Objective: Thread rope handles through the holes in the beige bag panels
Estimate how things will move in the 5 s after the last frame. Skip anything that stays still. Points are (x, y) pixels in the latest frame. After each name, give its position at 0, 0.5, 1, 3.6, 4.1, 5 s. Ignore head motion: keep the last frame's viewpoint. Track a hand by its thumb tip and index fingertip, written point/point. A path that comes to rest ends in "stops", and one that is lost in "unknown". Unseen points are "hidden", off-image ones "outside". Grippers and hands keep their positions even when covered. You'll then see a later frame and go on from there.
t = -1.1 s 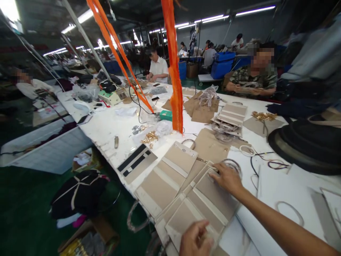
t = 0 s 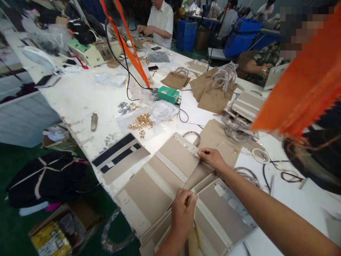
tan webbing strap: (194, 238) (189, 235) (188, 248) hidden hidden (192, 229)
left hand: (194, 196)/(196, 202) (192, 203)/(190, 194) (195, 200)/(194, 206) (188, 205)/(185, 209) (184, 195)/(184, 201) (199, 196)/(194, 198)
right hand: (199, 153)/(198, 157) (198, 153)/(199, 150) (198, 182)/(195, 177) (194, 205)/(191, 204) (180, 141)/(180, 144) (237, 236)/(233, 234)

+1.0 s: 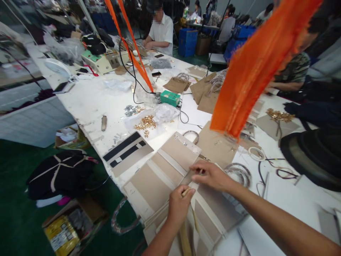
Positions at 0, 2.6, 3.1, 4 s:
stack of beige bag panels with handles: (208, 212) (208, 212) (208, 212) (208, 204)
tan webbing strap: (186, 229) hidden hidden (190, 216)
left hand: (193, 190)/(191, 195) (186, 195)/(184, 199) (183, 187)/(183, 193) (197, 188)/(192, 191)
right hand: (195, 173)/(192, 169) (191, 194)/(189, 193) (180, 139)/(180, 143) (231, 223)/(229, 224)

